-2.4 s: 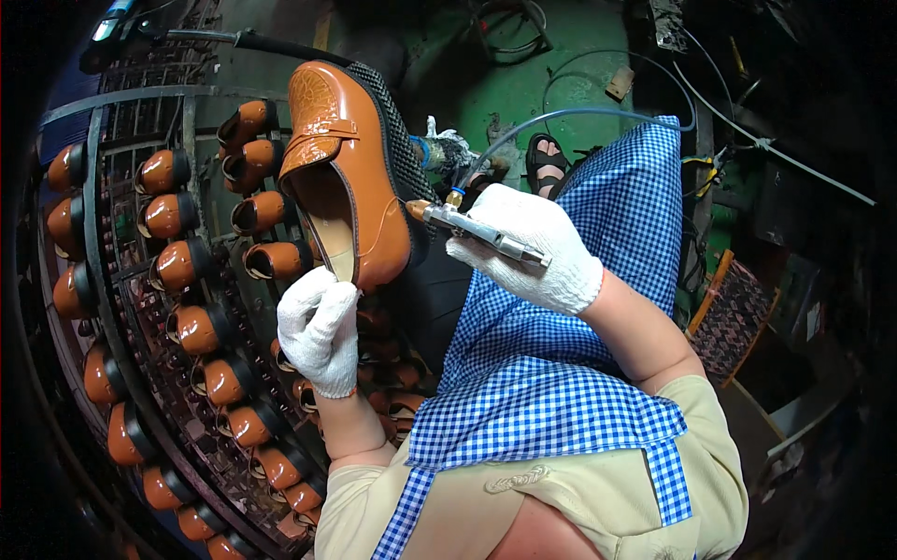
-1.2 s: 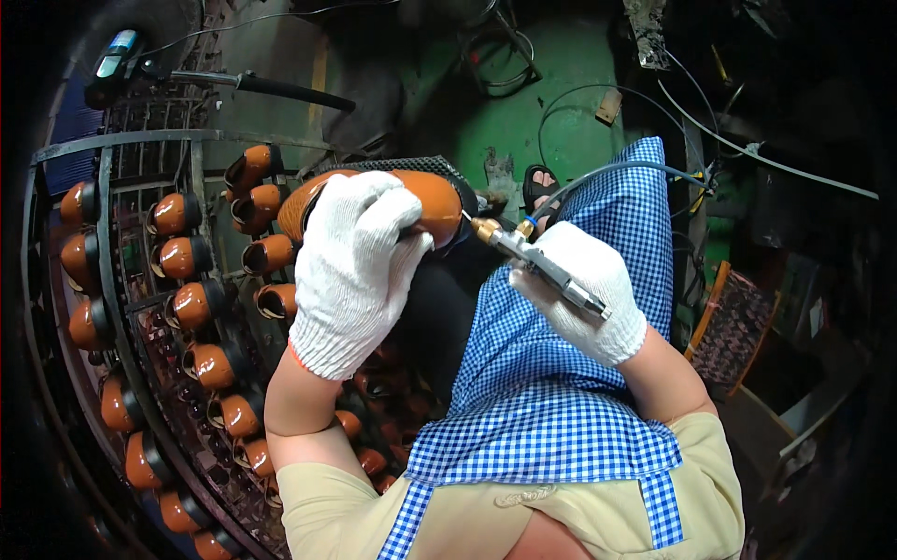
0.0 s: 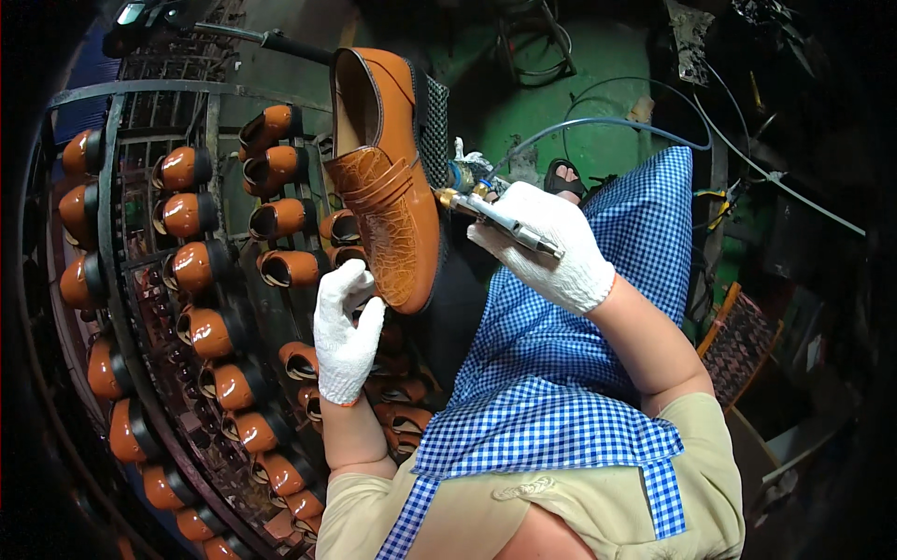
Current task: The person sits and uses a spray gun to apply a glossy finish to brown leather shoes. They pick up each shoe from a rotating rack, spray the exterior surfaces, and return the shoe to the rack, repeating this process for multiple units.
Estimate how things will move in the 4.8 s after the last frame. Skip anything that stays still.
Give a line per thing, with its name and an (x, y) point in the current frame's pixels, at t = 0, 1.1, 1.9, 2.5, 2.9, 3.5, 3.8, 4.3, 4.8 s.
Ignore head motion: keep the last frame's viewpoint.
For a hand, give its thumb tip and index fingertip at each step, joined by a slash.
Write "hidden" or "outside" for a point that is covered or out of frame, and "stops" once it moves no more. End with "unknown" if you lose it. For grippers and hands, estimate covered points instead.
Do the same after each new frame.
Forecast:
metal spray gun with blue hose: (498, 220) (597, 248) (488, 150) (478, 228) (477, 273) (547, 161) (525, 155) (529, 143) (521, 152)
brown leather loafer: (381, 179) (424, 160) (373, 183) (381, 179) (375, 184) (308, 239) (297, 344) (299, 311) (284, 314)
black mesh-covered turntable: (433, 140) hidden (427, 190) (433, 151) (425, 155) (458, 129) stops
left hand: (376, 304)/(357, 262) (473, 223)/(489, 151) (415, 62)/(357, 66) (397, 56)/(338, 55) (384, 57)/(328, 56) (408, 283)/(391, 272) (415, 355)/(390, 368) (335, 283)/(328, 285) (344, 333)/(334, 338)
right hand: (472, 235)/(481, 220) (567, 261)/(579, 251) (460, 164)/(479, 163) (454, 239)/(455, 219) (453, 286)/(473, 270) (525, 169)/(525, 158) (498, 170)/(505, 144) (499, 158)/(512, 145) (493, 164)/(498, 127)

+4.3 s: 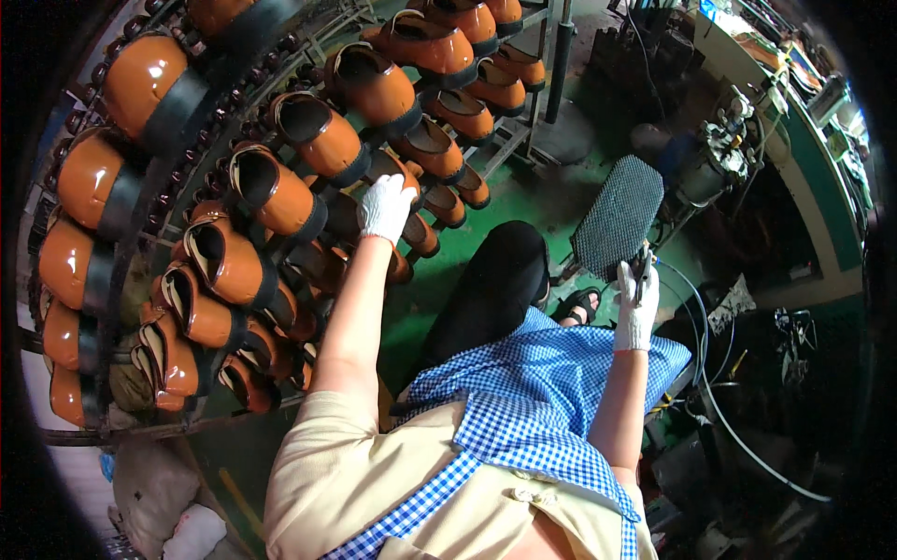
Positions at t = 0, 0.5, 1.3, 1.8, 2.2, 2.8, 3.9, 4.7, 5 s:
metal spray gun with blue hose: (642, 273) (643, 275) (623, 275) (624, 318) (618, 310) (621, 333) (685, 266) (630, 305) (634, 326)
brown leather loafer: (341, 217) (352, 218) (627, 203) (598, 191) (584, 185) (603, 197) (625, 210) (578, 188) (595, 200)
black mesh-covered turntable: (617, 217) (617, 217) (617, 217) (590, 215) (585, 205) (597, 215) (608, 216) (601, 212) (616, 200)
left hand: (412, 192)/(400, 186) (378, 233)/(358, 225) (589, 281)/(590, 260) (531, 264)/(569, 258) (510, 255)/(555, 253) (553, 269)/(589, 274) (699, 190)/(689, 160) (510, 240)/(533, 199) (547, 284)/(587, 268)
right hand: (621, 262)/(629, 263) (629, 264)/(642, 249) (607, 270)/(614, 266) (605, 317)/(621, 310) (603, 306)/(613, 299) (607, 330)/(612, 329) (675, 252)/(673, 256) (614, 297)/(624, 292) (620, 319)/(627, 315)

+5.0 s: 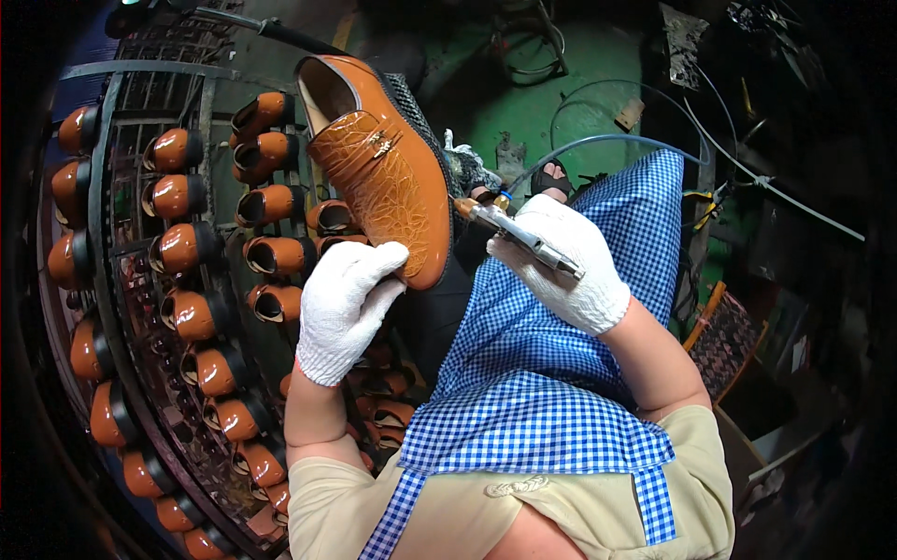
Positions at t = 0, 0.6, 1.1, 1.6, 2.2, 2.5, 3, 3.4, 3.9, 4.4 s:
metal spray gun with blue hose: (519, 235) (573, 267) (575, 172) (489, 127) (462, 204) (452, 234) (530, 188) (526, 144) (518, 140) (523, 124)
brown leather loafer: (376, 171) (383, 166) (413, 128) (367, 165) (374, 164) (372, 158) (365, 160) (390, 149) (336, 351) (323, 317)
black mesh-covered turntable: (416, 123) (463, 153) (436, 173) (414, 190) (423, 150) stops
left hand: (397, 292)/(399, 257) (444, 245)/(472, 179) (487, 128)/(454, 83) (425, 46)/(372, 52) (405, 42)/(354, 42) (400, 38)/(353, 44) (318, 89)/(318, 80) (391, 262)/(376, 244) (386, 410)/(365, 409) (333, 317)/(313, 318)
right hand: (489, 251)/(499, 233) (544, 282)/(555, 266) (542, 182)/(552, 170) (456, 139)/(477, 136) (436, 212)/(439, 191) (431, 244)/(438, 227) (508, 205)/(512, 173) (501, 151)/(502, 134) (487, 148)/(498, 113) (498, 134)/(503, 101)

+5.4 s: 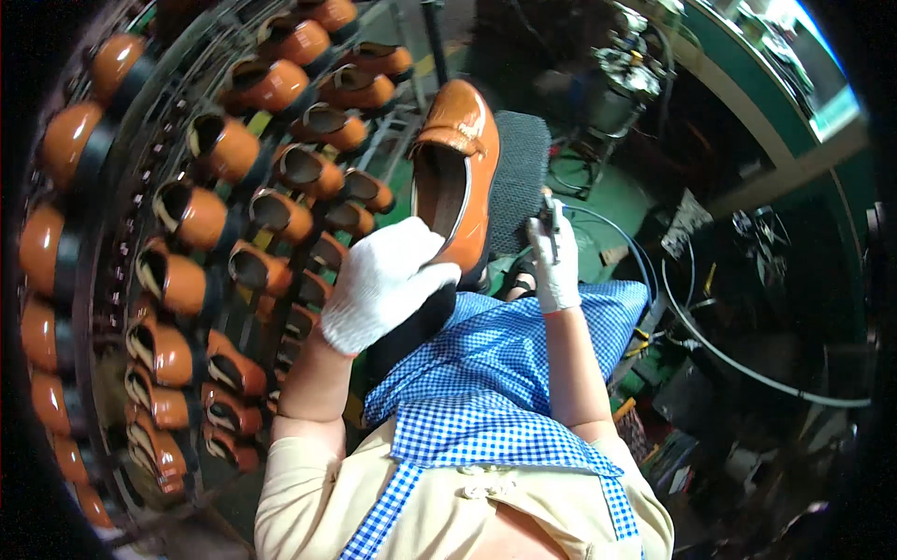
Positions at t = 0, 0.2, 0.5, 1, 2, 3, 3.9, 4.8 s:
metal spray gun with blue hose: (551, 224) (544, 233) (528, 246) (559, 285) (554, 299) (612, 212) (547, 242) (547, 279)
brown leather loafer: (454, 182) (509, 159) (501, 164) (494, 162) (503, 168) (489, 200) (508, 165) (507, 176)
black mesh-covered turntable: (514, 179) (514, 179) (529, 188) (520, 193) (536, 190) (548, 186) (558, 180) (541, 174)
left hand: (450, 277)/(430, 261) (485, 253)/(484, 228) (443, 264)/(473, 236) (433, 253)/(466, 233) (458, 251)/(491, 237) (600, 134)/(589, 110) (415, 159)/(423, 141) (431, 250)/(473, 243)
right hand: (530, 221)/(541, 206) (526, 233)/(534, 225) (518, 254)/(530, 242) (537, 283)/(546, 275) (529, 299)/(535, 295) (591, 204)/(596, 204) (526, 238)/(535, 232) (524, 279)/(535, 268)

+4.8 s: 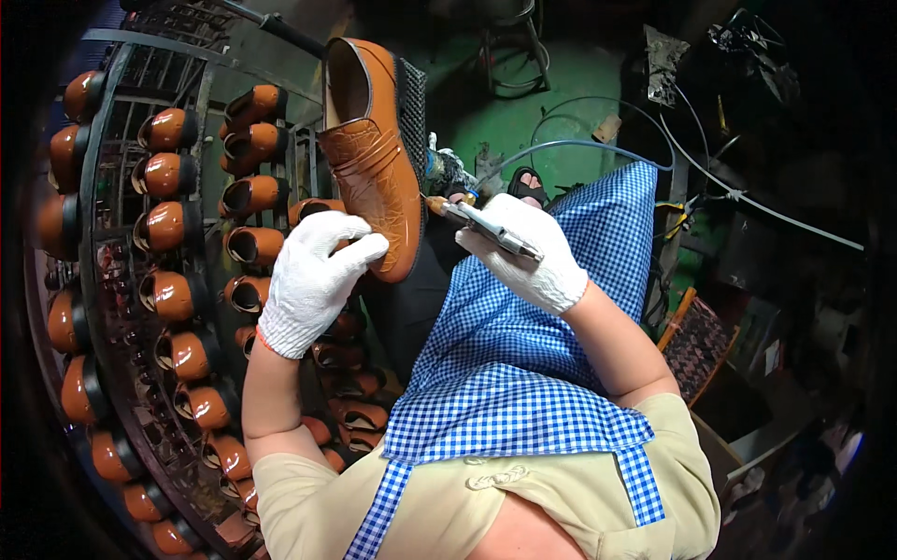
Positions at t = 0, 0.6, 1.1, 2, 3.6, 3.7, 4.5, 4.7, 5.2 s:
metal spray gun with blue hose: (485, 227) (547, 248) (571, 200) (487, 119) (521, 169) (518, 167) (492, 131) (495, 122) (503, 114)
brown leather loafer: (370, 161) (387, 147) (395, 129) (370, 145) (316, 178) (311, 176) (266, 419) (272, 393) (263, 396)
black mesh-covered turntable: (413, 129) (402, 115) (406, 139) (412, 173) (415, 137) stops
left hand: (354, 265)/(376, 243) (417, 232)/(459, 177) (463, 173)/(465, 110) (433, 54)/(377, 49) (345, 223)/(332, 202) (362, 234)/(344, 215) (339, 391)/(337, 401) (319, 357)/(317, 365) (334, 404)/(326, 411)
right hand: (457, 242)/(466, 222) (520, 263)/(534, 255) (540, 208)/(546, 198) (460, 130)/(475, 132) (502, 180)/(501, 164) (499, 177)/(498, 163) (466, 136)/(475, 106) (470, 128)/(480, 99) (479, 120)/(488, 94)

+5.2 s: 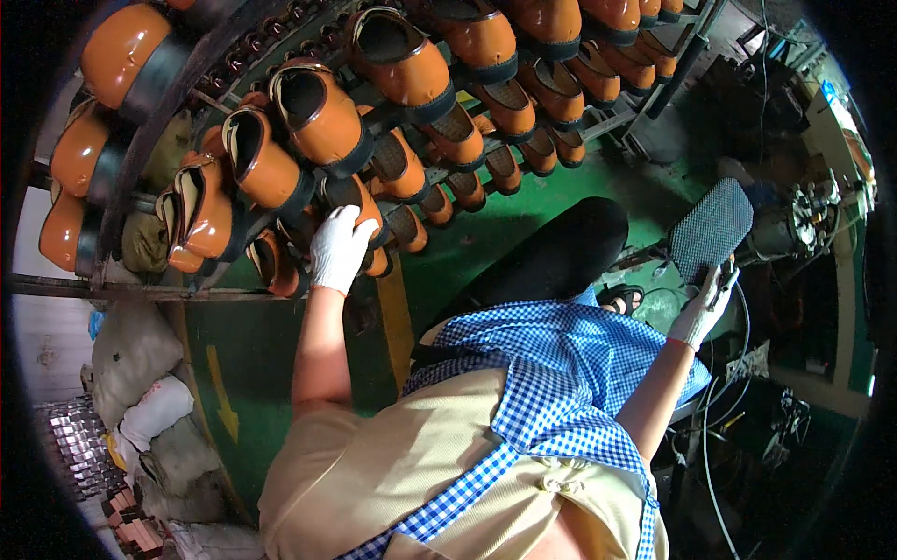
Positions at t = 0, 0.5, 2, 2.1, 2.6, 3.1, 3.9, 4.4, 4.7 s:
metal spray gun with blue hose: (720, 283) (710, 276) (692, 335) (695, 328) (685, 324) (679, 355) (751, 322) (720, 292) (704, 312)
brown leather loafer: (353, 204) (506, 221) (731, 212) (730, 211) (728, 208) (743, 231) (747, 246) (713, 198) (701, 194)
black mesh-covered turntable: (711, 231) (711, 231) (713, 243) (715, 238) (711, 238) (724, 258) (734, 264) (747, 249) (736, 243)
left hand: (373, 225)/(354, 218) (452, 330)/(430, 281) (640, 233)/(691, 248) (638, 228)/(690, 245) (643, 227)/(688, 245) (680, 255)/(733, 284) (787, 256)/(789, 230) (714, 162)/(726, 137) (627, 203)/(668, 174)
right hand: (716, 268)/(727, 262) (705, 260)/(717, 249) (682, 328)/(690, 327) (685, 321)/(694, 316) (677, 316)/(678, 311) (673, 340)/(676, 342) (750, 307)/(742, 310) (717, 280)/(720, 276) (697, 299)/(703, 299)

